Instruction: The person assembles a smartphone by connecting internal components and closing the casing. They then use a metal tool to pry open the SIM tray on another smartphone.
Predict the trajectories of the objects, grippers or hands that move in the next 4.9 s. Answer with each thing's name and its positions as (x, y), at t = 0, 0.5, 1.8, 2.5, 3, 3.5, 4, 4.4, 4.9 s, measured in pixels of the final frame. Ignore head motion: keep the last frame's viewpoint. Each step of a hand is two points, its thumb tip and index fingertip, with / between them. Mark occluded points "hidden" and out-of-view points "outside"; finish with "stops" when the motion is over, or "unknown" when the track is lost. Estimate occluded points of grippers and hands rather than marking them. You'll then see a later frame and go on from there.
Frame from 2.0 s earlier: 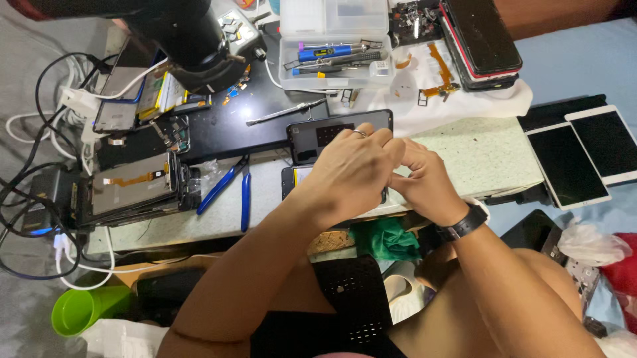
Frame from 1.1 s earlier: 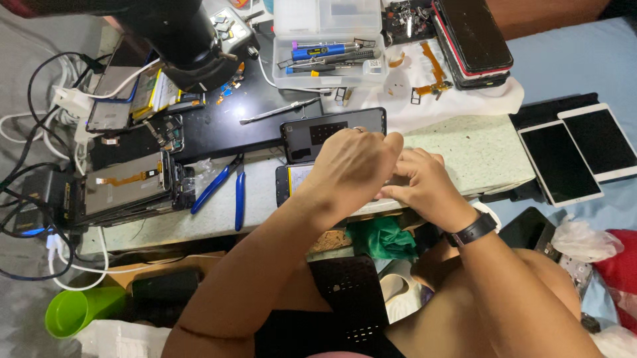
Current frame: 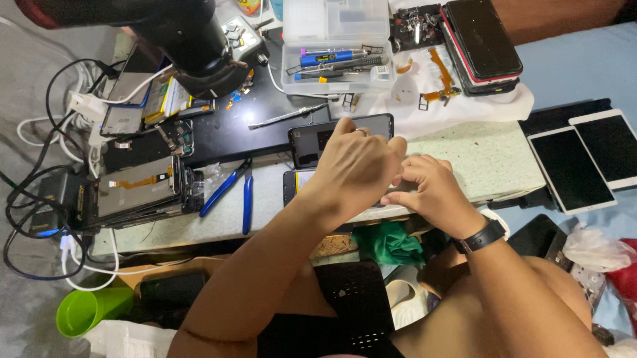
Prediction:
silver screwdriver with red cap: hidden hidden (306, 187) (316, 183) (281, 138) (287, 116) (272, 117) stops
left hand: (389, 175)/(385, 163) (396, 177)/(379, 165) (290, 180)/(289, 184) (301, 201)/(289, 205) (268, 160)/(264, 146) (260, 115)/(272, 112) (312, 157)/(315, 151) (351, 194)/(354, 177) (355, 192)/(360, 174)
right hand: (384, 203)/(398, 187) (384, 202)/(392, 185) (378, 217)/(397, 200) (370, 194)/(347, 170) (339, 228)/(338, 176) (369, 194)/(368, 184) (375, 190)/(371, 177) (377, 190)/(374, 171) (372, 197)/(366, 168)

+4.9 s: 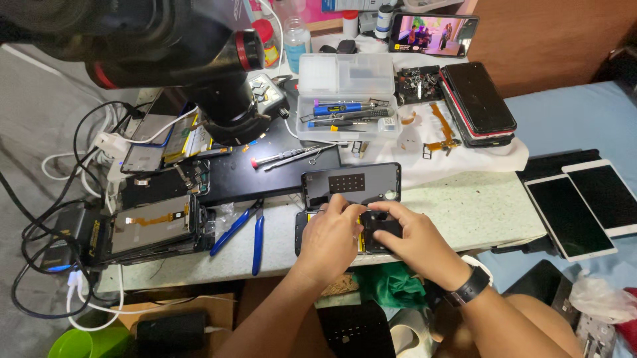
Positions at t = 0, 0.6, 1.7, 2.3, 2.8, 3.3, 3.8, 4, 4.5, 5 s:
left hand: (359, 229)/(364, 213) (358, 227)/(360, 214) (354, 229)/(359, 211) (353, 230)/(359, 213) (350, 229)/(357, 213) (352, 233)/(359, 213) (351, 233)/(358, 211) (353, 232)/(356, 206) (348, 243)/(357, 221) (351, 233)/(355, 224)
right hand: (376, 235)/(369, 207) (371, 258)/(366, 210) (370, 257)/(370, 211) (367, 257)/(369, 208) (367, 259)/(367, 214) (365, 260)/(366, 214) (366, 258)/(369, 213) (366, 257)/(368, 219) (371, 274)/(367, 257) (386, 255)/(390, 212)

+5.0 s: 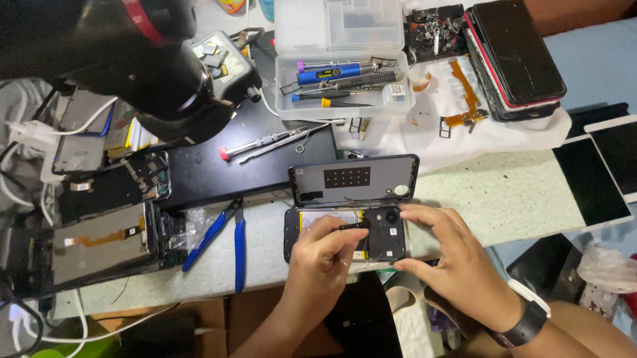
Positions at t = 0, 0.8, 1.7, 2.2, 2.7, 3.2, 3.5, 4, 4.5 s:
opened smartphone: (346, 235) (343, 229) (345, 232) (345, 239) (349, 252) (351, 253) (350, 254) (347, 261) (347, 261)
left hand: (356, 241)/(362, 232) (358, 245)/(358, 234) (356, 244)/(359, 235) (347, 244)/(354, 233) (333, 248)/(353, 230) (356, 270)/(368, 264) (352, 278)/(364, 266) (354, 279)/(363, 272) (356, 283)/(364, 277)
right hand: (399, 266)/(406, 214) (401, 265)/(414, 217) (397, 265)/(416, 213) (400, 264)/(416, 211) (405, 265)/(407, 217) (400, 264)/(395, 230) (409, 265)/(405, 240) (416, 277)/(404, 268) (420, 278)/(407, 268)

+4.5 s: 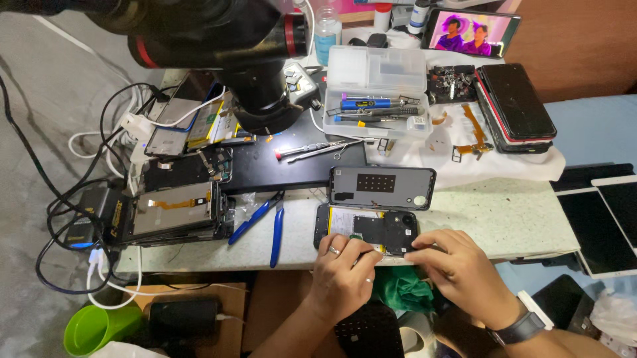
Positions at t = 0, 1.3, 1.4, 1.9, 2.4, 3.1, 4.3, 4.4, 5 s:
opened smartphone: (366, 231) (366, 241) (366, 241) (368, 238) (377, 244) (383, 239) (456, 193) (458, 196) (450, 200)
dark blue phone back cover: (382, 187) (369, 214) (367, 224) (369, 231) (376, 240) (382, 234) (426, 181) (427, 184) (445, 192)
left hand: (370, 263)/(378, 256) (319, 227)/(318, 216) (318, 245)/(318, 232) (337, 260)/(340, 228) (341, 269)/(346, 233) (362, 279)/(352, 244) (419, 229)/(402, 195) (420, 234)/(401, 196) (427, 244)/(408, 201)
right hand: (425, 267)/(414, 257) (428, 224)/(421, 212) (425, 234)/(419, 224) (403, 269)/(401, 223) (400, 271)/(399, 227) (370, 275)/(352, 280) (436, 225)/(445, 182) (438, 227)/(446, 183) (436, 230)/(446, 189)

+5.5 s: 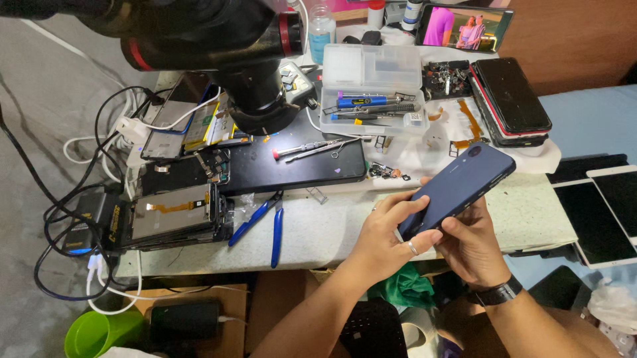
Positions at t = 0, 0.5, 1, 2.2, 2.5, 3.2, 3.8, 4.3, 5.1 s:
opened smartphone: (460, 196) (440, 194) (439, 196) (412, 218) (412, 216) (413, 218) (415, 213) (423, 212) (412, 219)
dark blue phone back cover: (456, 190) (433, 191) (432, 194) hidden hidden hidden hidden hidden hidden
small SIM tray: (317, 195) hidden hidden (360, 195) (363, 192) (375, 195) (364, 191) hidden hidden
left hand: (440, 238)/(427, 199) (329, 199)/(318, 198) (328, 205)/(333, 188) (355, 206)/(351, 194) (357, 204)/(353, 192) (368, 206)/(366, 198) (360, 202)/(358, 195) (375, 202)/(379, 195) (357, 205)/(359, 197)
right hand: (444, 221)/(451, 177) (430, 208)/(441, 179) (430, 213)/(443, 182) (420, 251)/(417, 195) (420, 249)/(421, 198) (420, 252)/(415, 196) (425, 241)/(424, 188) (429, 241)/(429, 184) (420, 250)/(415, 206)

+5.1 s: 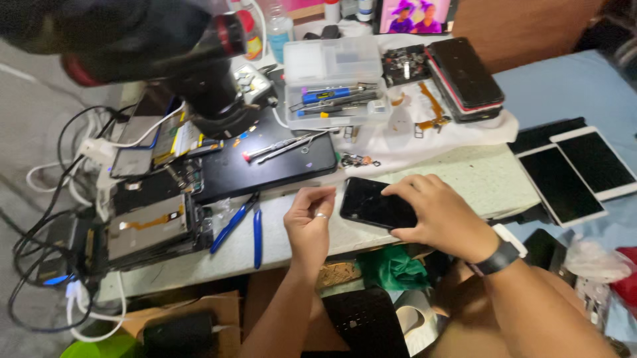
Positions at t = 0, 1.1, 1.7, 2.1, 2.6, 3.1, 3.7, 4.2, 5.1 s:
opened smartphone: (386, 206) (507, 231) (610, 319) (563, 265) (521, 251) (543, 244) (532, 251) stops
right hand: (398, 234)/(387, 193) (494, 275)/(523, 236) (577, 326)/(624, 339) (535, 274)/(576, 275) (495, 261)/(528, 262) (514, 245)/(554, 258) (547, 292)/(558, 296) (544, 307)/(549, 310) (533, 309)/(546, 311)

